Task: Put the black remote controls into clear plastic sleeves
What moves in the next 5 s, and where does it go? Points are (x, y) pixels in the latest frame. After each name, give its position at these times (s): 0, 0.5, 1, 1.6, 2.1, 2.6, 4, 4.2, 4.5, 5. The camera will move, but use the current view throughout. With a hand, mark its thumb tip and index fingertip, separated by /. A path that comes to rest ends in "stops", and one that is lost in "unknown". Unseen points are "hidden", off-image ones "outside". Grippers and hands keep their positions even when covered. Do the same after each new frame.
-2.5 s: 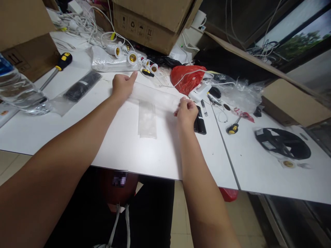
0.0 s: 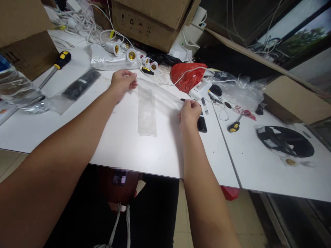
clear plastic sleeve: (159, 95) (159, 95) (159, 95) (159, 94) (151, 107) (147, 109) (147, 113) stops
left hand: (137, 74)/(134, 75) (140, 77)/(134, 75) (137, 76)/(132, 74) (138, 75)/(132, 72) (140, 80)/(137, 76) (138, 74)/(134, 74) (151, 101)/(154, 94) (154, 102)/(154, 94) (154, 99)/(154, 89) (154, 88)/(156, 80)
right hand: (188, 99)/(187, 101) (188, 101)/(187, 101) (185, 102)/(185, 101) (182, 102)/(183, 101) (162, 117)/(163, 114) (158, 120)/(158, 118) (151, 106)/(146, 108) (150, 108)/(146, 110) (165, 100)/(166, 100) unknown

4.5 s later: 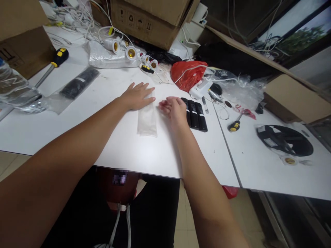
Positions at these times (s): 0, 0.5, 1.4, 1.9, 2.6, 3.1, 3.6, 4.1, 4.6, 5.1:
clear plastic sleeve: (74, 89) (74, 89) (74, 89) (73, 95) (87, 97) (96, 96) (110, 97) (141, 93) (154, 98) (159, 98)
black remote control: (80, 83) (80, 83) (80, 83) (77, 89) (100, 85) (115, 82) (112, 87) (137, 85) (152, 92) (157, 94)
left hand: (154, 98)/(154, 88) (154, 86)/(156, 79) (142, 71)/(130, 68) (119, 74)/(99, 69) (121, 82)/(108, 69) (126, 89)/(118, 74) (121, 62)/(127, 66) (124, 63)/(134, 62) (141, 60)/(147, 74) (145, 62)/(150, 76)

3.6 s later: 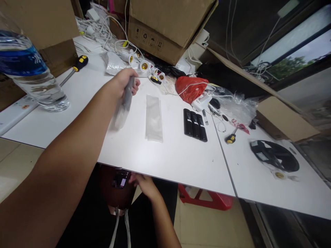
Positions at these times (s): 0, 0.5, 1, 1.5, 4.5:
clear plastic sleeve: (125, 103) (155, 103) (167, 109) (172, 109) (180, 107)
black remote control: (128, 94) (151, 96) (166, 103) (170, 105) (180, 106)
left hand: (137, 74)/(141, 77) (140, 75)/(149, 76) (155, 74)/(158, 86) (160, 77)/(161, 88) unknown
right hand: (133, 171)/(131, 176) (177, 93)/(164, 105) (165, 112)/(164, 111) (165, 112)/(164, 113) (171, 109)/(168, 111)

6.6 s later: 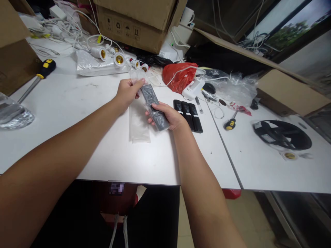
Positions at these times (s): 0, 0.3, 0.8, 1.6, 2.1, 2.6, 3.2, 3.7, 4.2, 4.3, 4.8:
clear plastic sleeve: (151, 101) (150, 101) (150, 100) (147, 94) (146, 94) (143, 93) (128, 89) (125, 88) (123, 87) (125, 87) (125, 91)
black remote control: (155, 107) (154, 107) (155, 107) (153, 104) (153, 104) (153, 107) (141, 95) (153, 102) (163, 90) (164, 91) (164, 96)
left hand: (146, 77)/(144, 86) (146, 78)/(142, 87) (144, 76)/(139, 85) (141, 72)/(137, 76) (145, 74)/(141, 79) (142, 69)/(138, 81) (100, 55)/(117, 69) unknown
right hand: (151, 105)/(150, 105) (151, 105)/(150, 105) (151, 105)/(150, 105) (150, 105)/(148, 106) (150, 105)/(148, 107) (150, 107)/(149, 107) (149, 108)/(147, 111) (159, 124)/(154, 119) (159, 103)/(158, 101) (162, 98)/(163, 99) (160, 103)/(170, 87)

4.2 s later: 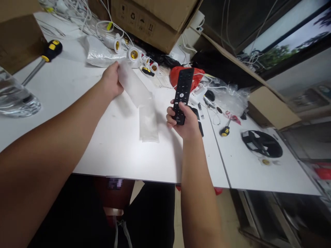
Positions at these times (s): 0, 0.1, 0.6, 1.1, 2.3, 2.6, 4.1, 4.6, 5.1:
clear plastic sleeve: (133, 84) (136, 84) (136, 89) (136, 90) (136, 91) (139, 94) (153, 96) stops
black remote control: (182, 96) (180, 96) (176, 100) (176, 114) (178, 114) (178, 118) stops
left hand: (121, 54)/(123, 63) (123, 58)/(123, 64) (126, 61)/(125, 66) (124, 62)/(126, 66) (122, 64)/(127, 66) (123, 64)/(128, 66) (132, 65)/(123, 78) (135, 66)/(131, 81) (152, 70)/(147, 79)
right hand: (175, 107)/(172, 105) (176, 102)/(176, 103) (170, 106)/(181, 91) (172, 115)/(173, 104) (175, 108)/(176, 102) (155, 103)/(153, 103) (182, 101)/(182, 99) (185, 100)/(181, 99) (183, 101)/(180, 101)

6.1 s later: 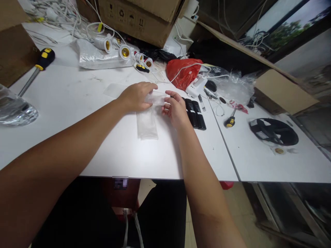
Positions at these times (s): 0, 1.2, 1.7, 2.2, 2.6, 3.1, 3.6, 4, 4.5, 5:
clear plastic sleeve: (140, 96) (138, 95) (140, 96) (131, 90) (131, 89) (125, 86) (124, 86) (125, 87) (128, 89) (125, 87)
black remote control: hidden hidden hidden (176, 108) (176, 104) (190, 87) (179, 94) (179, 93) (168, 96) (154, 97)
left hand: (149, 103)/(158, 92) (150, 102)/(156, 95) (150, 103)/(156, 96) (148, 97)/(150, 89) (146, 96)/(148, 89) (143, 89)/(144, 82) (141, 90)/(142, 81) (142, 92)/(144, 82) (145, 95)/(148, 88) (149, 97)/(151, 93)
right hand: (165, 99)/(167, 93) (159, 99)/(163, 96) (160, 97)/(163, 97) (172, 111)/(177, 105) (168, 113)/(177, 96) (192, 89)/(197, 92) (192, 90)/(197, 97) (192, 90)/(195, 97) (181, 93)/(185, 97) (166, 96)/(166, 98)

